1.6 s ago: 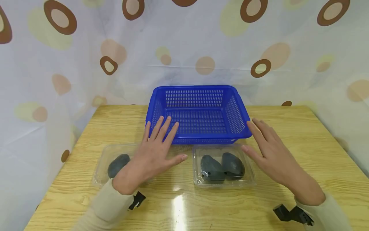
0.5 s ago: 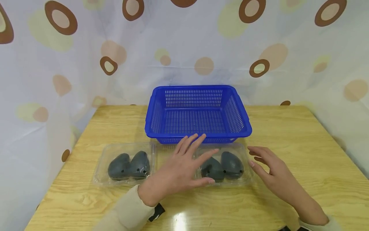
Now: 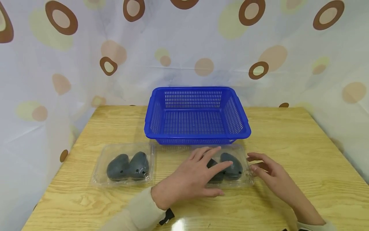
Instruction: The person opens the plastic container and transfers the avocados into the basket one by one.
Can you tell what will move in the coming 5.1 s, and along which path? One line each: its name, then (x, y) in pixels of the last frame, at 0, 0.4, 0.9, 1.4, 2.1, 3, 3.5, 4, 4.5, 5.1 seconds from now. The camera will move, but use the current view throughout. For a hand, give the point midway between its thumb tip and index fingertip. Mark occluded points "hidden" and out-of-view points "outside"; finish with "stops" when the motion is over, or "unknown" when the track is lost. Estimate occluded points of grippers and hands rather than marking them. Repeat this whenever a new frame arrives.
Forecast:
left hand: (230, 175) (231, 181) (231, 179) (235, 177) (243, 173) (244, 174) (245, 172) (250, 175) (246, 174) (247, 173)
right hand: (251, 157) (252, 160) (250, 166) (252, 170) stops

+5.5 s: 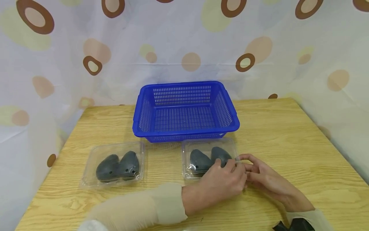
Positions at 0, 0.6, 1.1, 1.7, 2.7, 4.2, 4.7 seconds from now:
left hand: (242, 169) (246, 168) (246, 164) (216, 165) (205, 146) (194, 157) (202, 164)

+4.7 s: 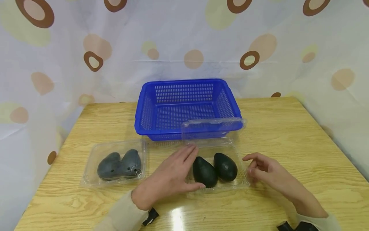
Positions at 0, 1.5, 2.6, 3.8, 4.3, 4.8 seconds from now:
left hand: (205, 163) (206, 167) (206, 167) (207, 170) (210, 167) (210, 171)
right hand: (247, 161) (221, 163) (220, 163) (226, 162) stops

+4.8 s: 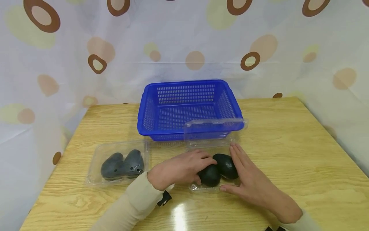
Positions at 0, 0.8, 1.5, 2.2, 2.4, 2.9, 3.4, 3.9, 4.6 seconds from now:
dark green avocado: (209, 173) (207, 171) (203, 167) (188, 162) (183, 158) (164, 141) (157, 121) (163, 115) (167, 123)
left hand: (212, 171) (211, 170) (209, 165) (196, 160) (190, 156) (173, 140) (165, 121) (171, 116) (171, 125)

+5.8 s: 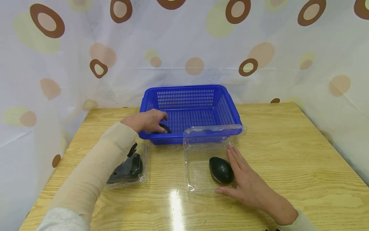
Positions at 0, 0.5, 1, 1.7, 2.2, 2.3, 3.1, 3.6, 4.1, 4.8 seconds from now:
left hand: (172, 126) (171, 120) (177, 119) (191, 142) (194, 148) (195, 149) (215, 163) (221, 166) (222, 169) (224, 173)

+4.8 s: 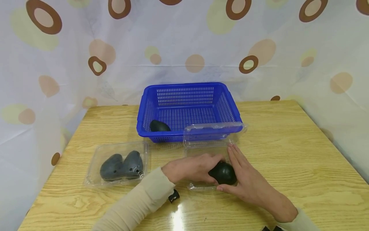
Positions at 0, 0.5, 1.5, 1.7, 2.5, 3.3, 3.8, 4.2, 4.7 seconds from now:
dark green avocado: (223, 173) (220, 171) (207, 162) (203, 161) (185, 155) (168, 139) (165, 126) (168, 120) (174, 118)
left hand: (224, 171) (223, 169) (211, 160) (208, 159) (191, 154) (175, 137) (172, 125) (176, 119) (182, 117)

